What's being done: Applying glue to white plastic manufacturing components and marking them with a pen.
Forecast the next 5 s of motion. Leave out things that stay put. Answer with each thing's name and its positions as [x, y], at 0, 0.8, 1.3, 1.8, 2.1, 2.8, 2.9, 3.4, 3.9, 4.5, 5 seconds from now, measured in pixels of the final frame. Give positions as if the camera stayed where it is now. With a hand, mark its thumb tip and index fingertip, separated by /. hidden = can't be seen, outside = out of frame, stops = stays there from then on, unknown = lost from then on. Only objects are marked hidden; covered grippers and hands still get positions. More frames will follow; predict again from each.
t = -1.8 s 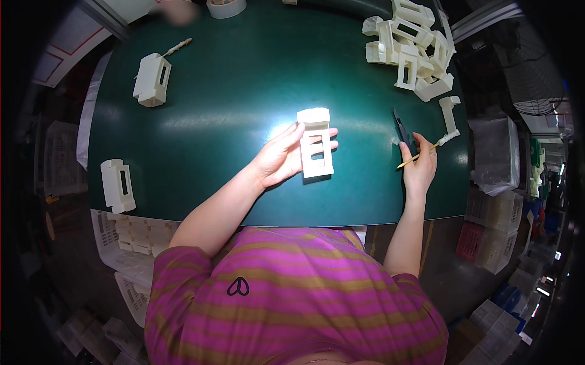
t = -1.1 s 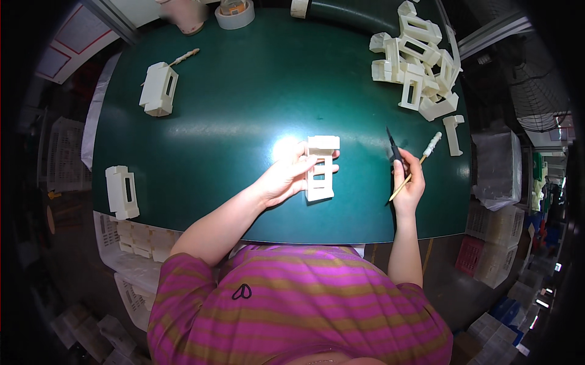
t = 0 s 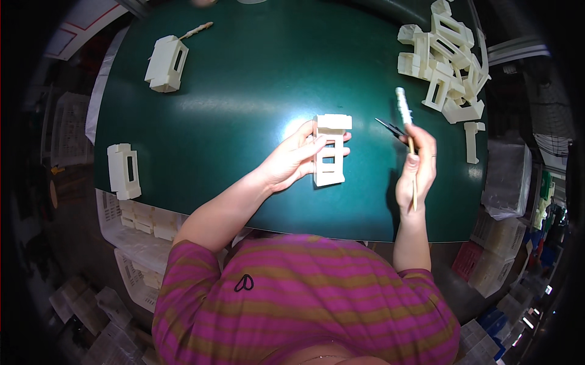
wooden swab stick with white wrapped tip: [410, 144] [386, 149] [363, 158] [378, 144] [379, 159] [322, 187] [320, 182] [357, 159] [380, 149] [342, 179] [359, 153]
white plastic housing: [331, 150] [328, 146] [329, 147] [325, 145] [308, 146] [301, 142] [303, 147] [308, 157] [316, 148] [316, 145] [304, 135]
left hand: [326, 135]/[338, 125] [318, 133]/[335, 118] [320, 132]/[334, 118] [315, 130]/[333, 116] [315, 141]/[322, 122] [306, 132]/[309, 118] [303, 131]/[308, 119] [319, 139]/[323, 134] [319, 143]/[323, 133] [305, 145]/[312, 134] [295, 132]/[293, 118]
right hand: [406, 151]/[406, 130] [392, 148]/[380, 141] [371, 161]/[364, 156] [388, 145]/[376, 140] [402, 163]/[381, 163] [341, 197]/[325, 192] [319, 201]/[315, 188] [368, 160]/[356, 159] [397, 153]/[376, 154] [359, 175]/[341, 179] [371, 149]/[353, 149]

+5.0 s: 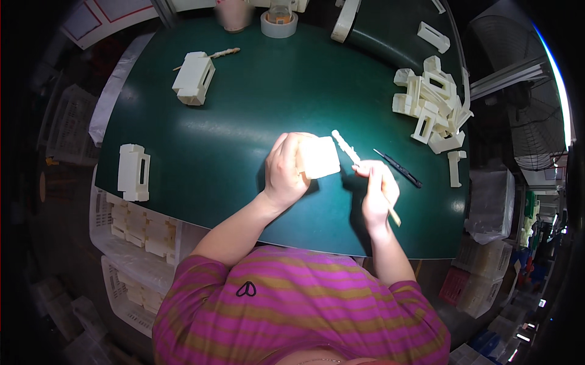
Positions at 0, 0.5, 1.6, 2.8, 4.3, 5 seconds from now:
wooden swab stick with white wrapped tip: [364, 174] [337, 186] [347, 189] [368, 182] [425, 87] [466, 73]
white plastic housing: [318, 158] [310, 144] [296, 151] [143, 163] [148, 176] [148, 176]
white plastic housing: hidden hidden hidden hidden [354, 154] [342, 157]
left hand: [310, 155]/[311, 142] [301, 147]/[296, 134] [307, 142]/[315, 142] [145, 173]/[138, 148] [316, 170]/[324, 163] [306, 163]/[312, 163]
right hand: [374, 170]/[358, 172] [345, 180]/[331, 184] [363, 192]/[350, 194] [378, 177]/[369, 182] [420, 81]/[416, 83] [456, 68]/[452, 69]

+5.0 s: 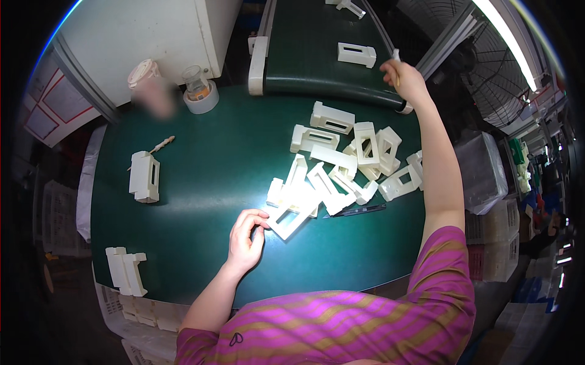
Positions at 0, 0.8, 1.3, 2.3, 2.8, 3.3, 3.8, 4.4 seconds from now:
wooden swab stick with white wrapped tip: [397, 68] [325, 215] [365, 227] [390, 261] [384, 265] [383, 267] [395, 250] [346, 278]
black craft knife: [357, 211] [357, 211] [357, 211] [379, 261] [369, 264] [368, 265] [381, 247] [391, 245]
white plastic housing: [292, 212] [292, 231] [293, 262] [338, 274] [339, 276] [339, 277] [340, 278] [311, 277]
white plastic housing: [356, 55] [325, 223] [309, 235] stops
left hand: [261, 229]/[266, 228] [299, 252]/[285, 213] [272, 248]/[301, 241] [332, 258]/[350, 256] [336, 263]/[348, 257] [338, 264]/[348, 258] [340, 266]/[350, 260] [307, 275]/[310, 252]
right hand: [384, 69]/[381, 71] [318, 236]/[318, 228] [345, 234]/[345, 227] [373, 265]/[377, 254] [368, 270]/[372, 256] [368, 271]/[370, 262] [381, 250]/[384, 242] [342, 274]/[340, 271]

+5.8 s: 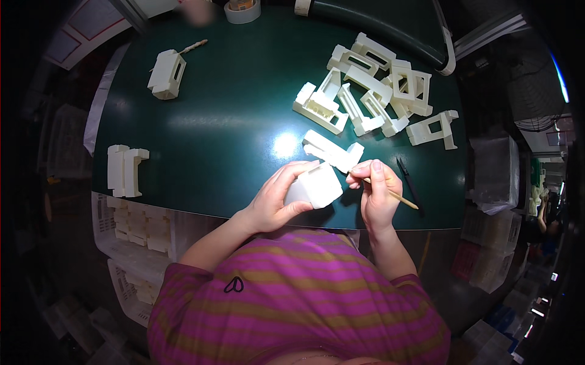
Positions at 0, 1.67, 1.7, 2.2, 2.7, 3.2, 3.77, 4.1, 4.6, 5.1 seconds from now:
wooden swab stick with white wrapped tip: [375, 185] [315, 196] [312, 193] [346, 180] [353, 169] [348, 169] [351, 166] [326, 177] [434, 198] [393, 200]
black craft knife: [408, 182] [408, 182] [408, 182] [408, 182] [408, 182] [408, 182] [408, 182] [408, 182] [413, 182] [358, 192]
white plastic housing: [314, 186] [238, 159] [235, 159] [183, 135] [169, 164] [158, 183] [144, 178] stops
white plastic housing: [333, 151] [333, 151] [333, 151] [333, 151] [333, 151] [333, 151] [328, 150] [303, 178] [312, 171] [325, 199]
left hand: [313, 206]/[312, 167] [234, 144]/[258, 136] [230, 145]/[255, 136] [173, 147]/[171, 124] [188, 178]/[166, 148] [172, 207]/[165, 196] [223, 191]/[224, 170] [292, 158]/[320, 160] [297, 156]/[320, 156] [317, 181]/[334, 179]
right hand: [376, 164]/[354, 176] [331, 184]/[318, 199] [327, 180]/[316, 196] [372, 164]/[361, 185] [380, 157]/[368, 174] [374, 156]/[364, 172] [334, 167]/[340, 150] [325, 202]/[321, 185] [415, 191]/[422, 187] [363, 203]/[370, 192]

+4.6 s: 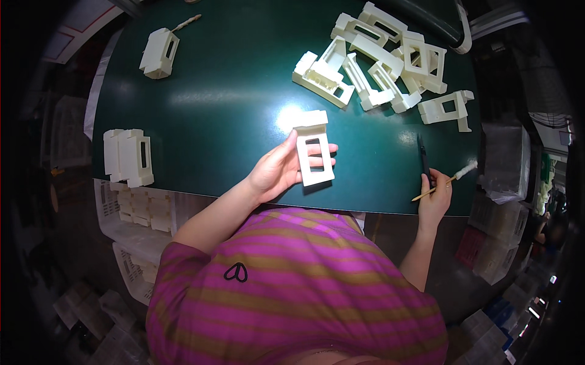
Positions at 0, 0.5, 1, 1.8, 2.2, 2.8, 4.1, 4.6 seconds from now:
wooden swab stick with white wrapped tip: [445, 182] [402, 183] [407, 187] [402, 153] [372, 155] [381, 153] [375, 159] [363, 173]
black craft knife: [424, 164] [363, 173] [369, 174] [411, 156] stops
white plastic housing: [314, 148] [328, 178] [327, 180] [323, 150] [322, 154] [324, 155] [322, 151] [330, 149]
left hand: [297, 132]/[323, 132] [318, 159]/[338, 157] [319, 160]/[338, 158] [314, 132]/[334, 131] [310, 134]/[334, 134] [311, 133]/[339, 137] [309, 129]/[335, 130] [299, 121]/[332, 124]
right hand: [425, 174]/[432, 170] [369, 185]/[376, 172] [375, 188]/[381, 176] [390, 163]/[399, 143] [375, 150]/[369, 148] [382, 159]/[379, 151] [333, 175]/[342, 166] [332, 185]/[329, 180]

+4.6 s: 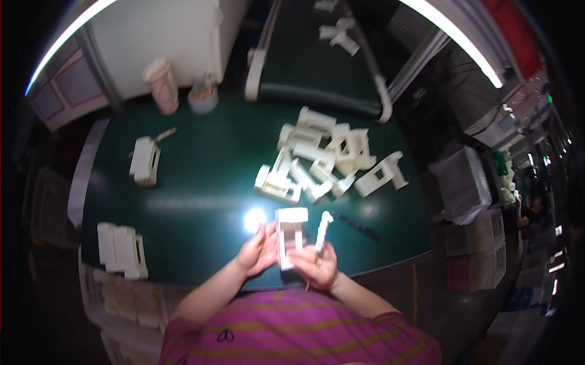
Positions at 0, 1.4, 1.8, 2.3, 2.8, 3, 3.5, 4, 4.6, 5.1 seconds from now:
wooden swab stick with white wrapped tip: [319, 248] [307, 155] [330, 214] [372, 225] [348, 242] [342, 245] [348, 247] [363, 234] [331, 254] [334, 244]
black craft knife: [359, 227] [359, 227] [359, 227] [355, 225] [326, 241] [319, 241] [324, 242] [344, 225] stops
white plastic housing: [281, 164] [283, 169] [280, 230] [296, 251] [300, 256] stops
white plastic housing: [378, 176] [378, 176] [378, 176] [380, 189] [369, 194] stops
left hand: [264, 221]/[290, 218] [272, 231]/[291, 226] [288, 245]/[278, 214] [285, 233]/[308, 235] [292, 242]/[307, 236] [293, 244]/[307, 236] [294, 245]/[308, 238] [290, 242]/[307, 236] [291, 244]/[304, 234] [289, 256]/[304, 238]
right hand: [298, 263]/[295, 259] [287, 169]/[291, 161] [308, 225]/[307, 217] [354, 227]/[360, 223] [332, 250]/[329, 235] [325, 253]/[322, 237] [332, 254]/[330, 240] [350, 233]/[357, 214] [327, 258]/[323, 260] [357, 232]/[346, 257]

